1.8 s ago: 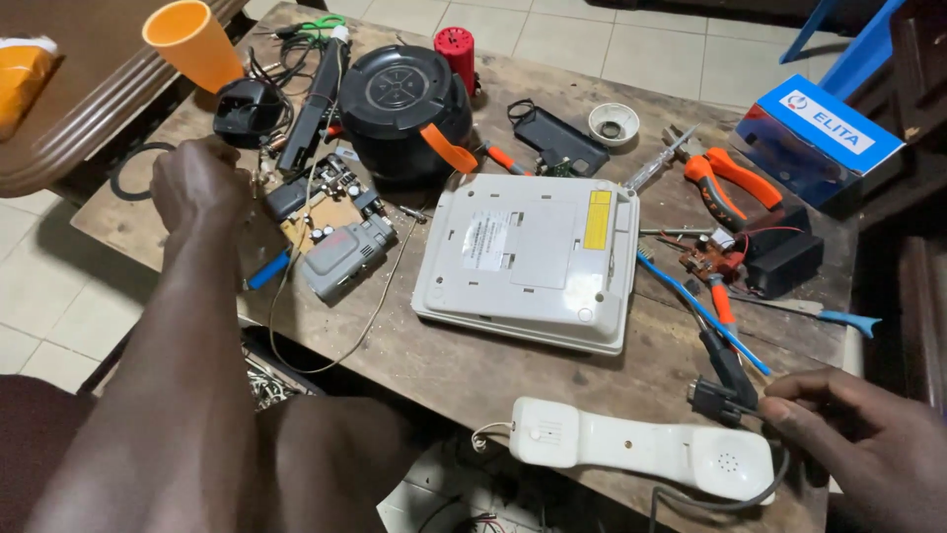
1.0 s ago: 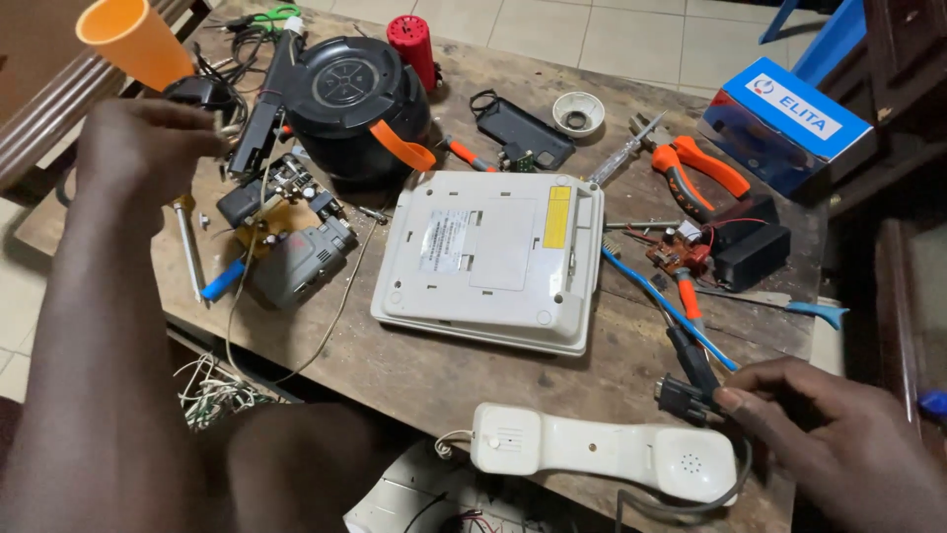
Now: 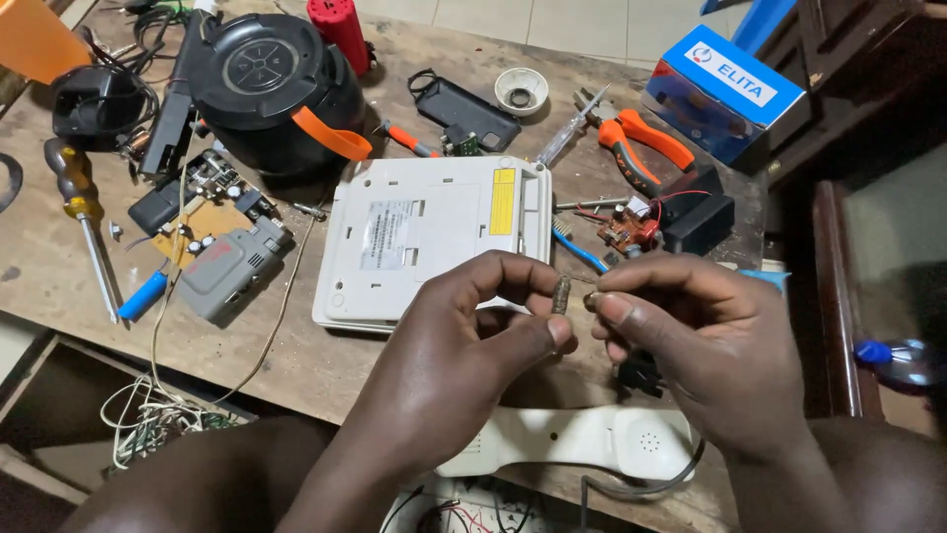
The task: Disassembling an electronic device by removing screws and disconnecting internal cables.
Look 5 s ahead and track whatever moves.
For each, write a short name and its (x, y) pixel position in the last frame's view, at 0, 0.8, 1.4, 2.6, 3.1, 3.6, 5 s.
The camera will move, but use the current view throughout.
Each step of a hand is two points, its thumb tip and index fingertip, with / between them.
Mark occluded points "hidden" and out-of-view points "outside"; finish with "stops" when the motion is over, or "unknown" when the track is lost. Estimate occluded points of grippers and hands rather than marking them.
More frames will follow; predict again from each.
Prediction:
short metal rod connector: (561, 296) (553, 286) (562, 296) (567, 318) (581, 298) (588, 286) (587, 296)
small metal cap: (592, 302) (612, 290) (581, 318) (597, 312) (580, 315) stops
left hand: (568, 326)/(566, 293) (546, 301)/(566, 270) (561, 309)/(579, 286) (561, 328)/(585, 304) (546, 305)/(563, 268) (558, 297)/(571, 264) (547, 293)/(563, 278)
right hand: (604, 308)/(605, 287) (624, 307)/(626, 283) (599, 318)/(580, 279) (598, 340)/(600, 300) (606, 324)/(617, 273) (613, 306)/(607, 287) (595, 324)/(605, 267)

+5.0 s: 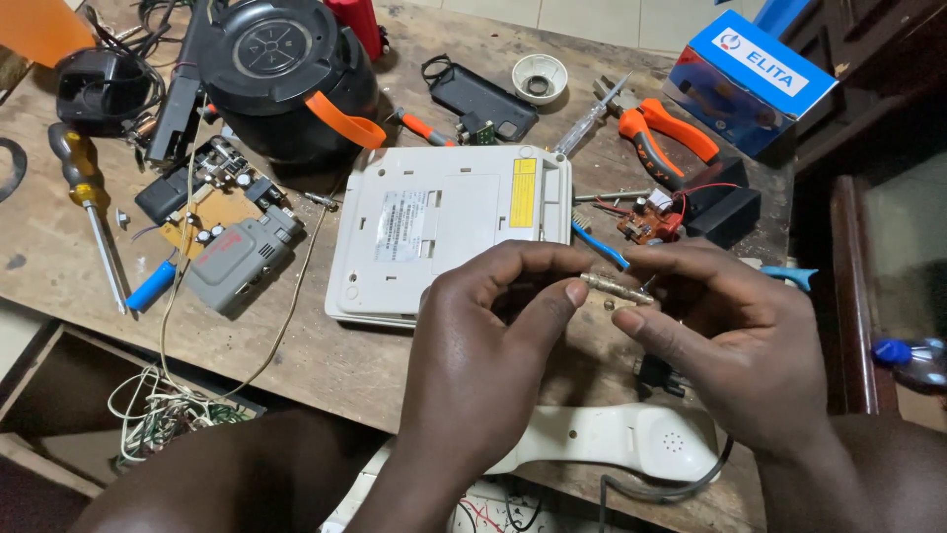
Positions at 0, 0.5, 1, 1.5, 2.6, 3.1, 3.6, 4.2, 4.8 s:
short metal rod connector: (616, 289) (614, 289) (611, 283) (598, 275) (573, 277) (570, 275) (568, 281) (580, 295) (576, 278)
left hand: (576, 285)/(592, 270) (585, 292)/(598, 277) (572, 285)/(583, 267) (559, 269)/(568, 260) (596, 292)/(582, 252) (575, 289)/(577, 242) (579, 289)/(577, 248) (596, 306)/(592, 240) (588, 294)/(566, 228)
right hand: (622, 318)/(632, 259) (619, 306)/(628, 283) (619, 309)/(634, 277) (635, 291)/(640, 281) (624, 298)/(618, 301) (612, 304)/(606, 308) (602, 302)/(603, 298) (631, 288)/(623, 300) (622, 319)/(610, 296)

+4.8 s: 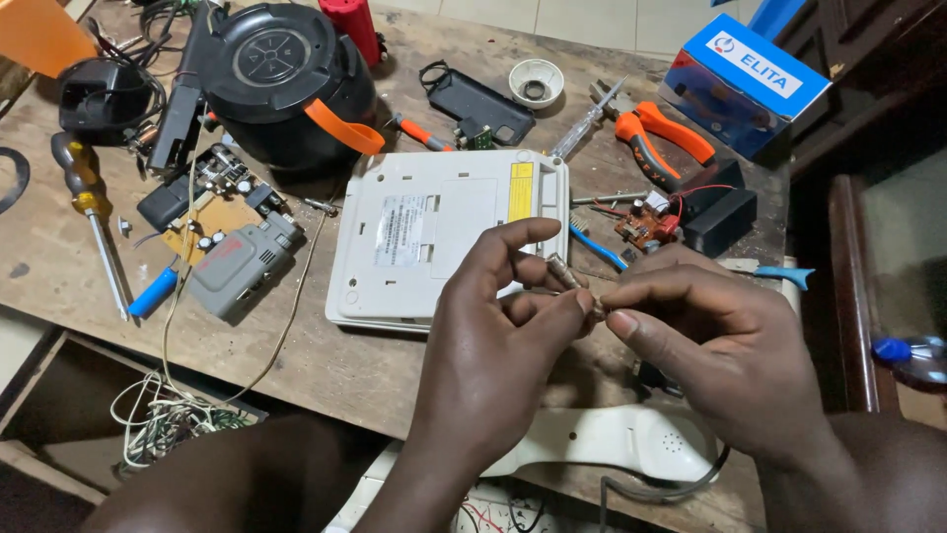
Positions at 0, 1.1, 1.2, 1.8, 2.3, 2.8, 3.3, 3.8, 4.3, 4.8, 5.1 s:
short metal rod connector: (571, 281) (563, 277) (558, 278) (569, 291) (575, 291) (559, 274) (562, 272) (562, 272) (566, 273) (540, 258) (529, 251)
left hand: (583, 297)/(561, 232) (598, 283)/(578, 246) (591, 278)/(574, 252) (593, 299)/(594, 244) (603, 302)/(599, 246) (587, 281)/(580, 281) (583, 285)/(580, 270) (566, 279)/(553, 213) (571, 285)/(571, 218) (546, 271)/(546, 209) (540, 263)/(533, 213)
right hand: (617, 321)/(605, 298) (618, 297)/(614, 290) (615, 297)/(610, 292) (620, 302)/(615, 295) (627, 297)/(624, 294) (610, 294)/(607, 293) (612, 300)/(618, 268) (605, 311)/(601, 290) (625, 291)/(619, 292) (650, 283)/(641, 273) (637, 289)/(622, 281)

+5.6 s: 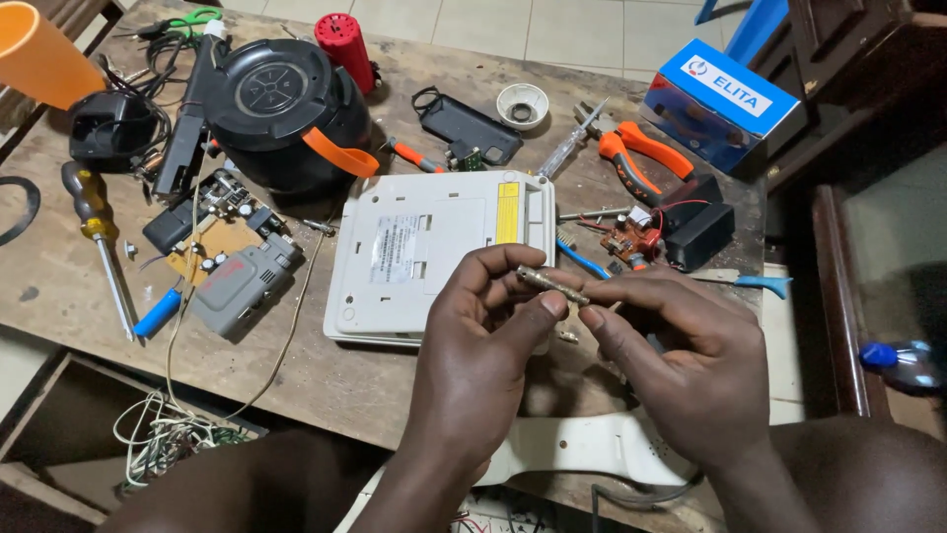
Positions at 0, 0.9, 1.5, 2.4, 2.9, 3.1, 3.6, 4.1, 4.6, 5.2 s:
white telephone base: (440, 255) (440, 255) (440, 255) (440, 255) (440, 255) (440, 255) (440, 255) (445, 261) (438, 262) (453, 272)
short metal rod connector: (552, 286) (552, 288) (544, 289) (536, 288) (540, 291) (534, 283) (593, 295) (573, 353) hidden hidden
left hand: (556, 298)/(542, 261) (571, 300)/(554, 250) (567, 296)/(550, 281) (564, 296)/(545, 284) (568, 298)/(548, 285) (563, 294)/(542, 276) (537, 291)/(519, 242) (402, 312)/(367, 269) (364, 236)/(312, 264) (402, 267)/(378, 254)
right hand: (587, 311)/(587, 292) (585, 312)/(577, 294) (579, 319)/(582, 291) (583, 311)/(593, 303) (594, 308)/(603, 305) (582, 311)/(597, 275) (623, 308)/(623, 293) (595, 358)/(599, 354) (516, 338)/(525, 262) (526, 357)/(564, 254)

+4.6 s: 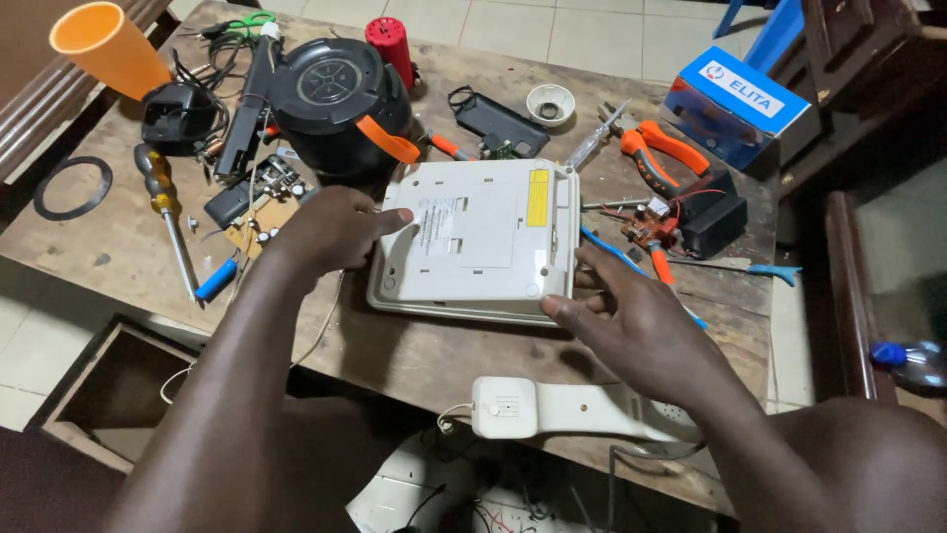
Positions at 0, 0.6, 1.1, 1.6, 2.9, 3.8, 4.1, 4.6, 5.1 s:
blue toothbrush: (632, 265) (632, 265) (632, 265) (632, 265) (632, 265) (632, 265) (632, 265) (637, 234) (656, 232)
left hand: (409, 216)/(363, 239) (445, 242)/(420, 234) (508, 229)/(436, 189) (533, 216)/(497, 168) (595, 265)/(569, 172) (558, 261)/(556, 177) (558, 263)/(556, 174) (551, 260)/(551, 178) (556, 221)/(554, 176)
right hand: (549, 302)/(556, 241) (554, 325)/(589, 237) (540, 341)/(572, 247) (609, 237)/(601, 221) (643, 199)/(647, 209) (639, 186)/(647, 191) (682, 166)/(676, 158) (641, 261)/(668, 278) (655, 243)/(641, 254)

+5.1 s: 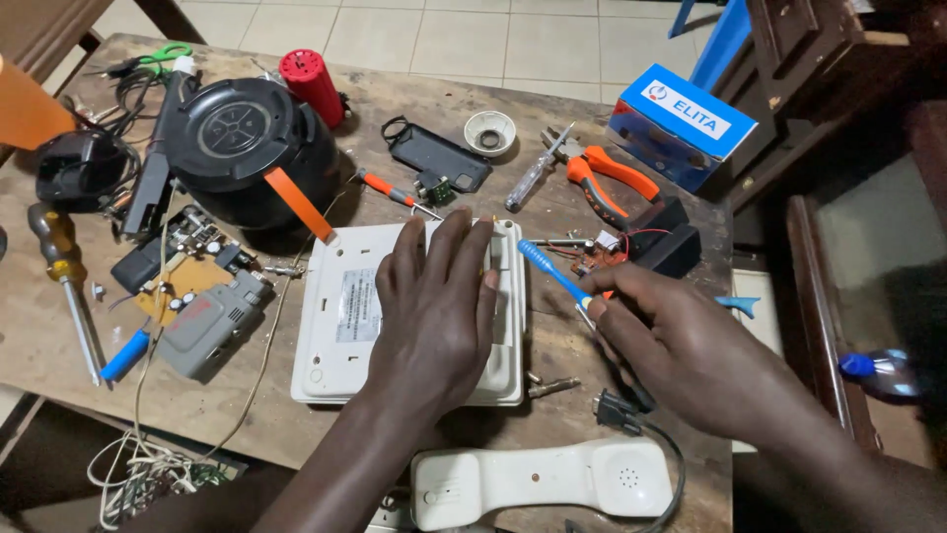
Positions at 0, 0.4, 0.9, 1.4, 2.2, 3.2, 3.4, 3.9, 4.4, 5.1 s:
blue toothbrush: (587, 303) (538, 329) (544, 338) (535, 395) (547, 368) (533, 324) (537, 336) (516, 323) (520, 390) (553, 379)
left hand: (488, 279)/(487, 225) (482, 269)/(483, 223) (480, 265)/(480, 220) (479, 268)/(481, 223) (477, 268)/(478, 222) (491, 286)/(478, 221) (488, 274)/(477, 223) (475, 276)/(481, 225) (467, 283)/(479, 224) (450, 309)/(466, 236)
right hand: (596, 303)/(582, 313) (549, 352)/(522, 325) (557, 362)/(530, 332) (533, 412)/(526, 381) (538, 394)/(531, 335) (523, 316)/(513, 283) (528, 331)/(508, 275) (508, 328)/(507, 278) (508, 410)/(510, 334) (549, 402)/(504, 342)

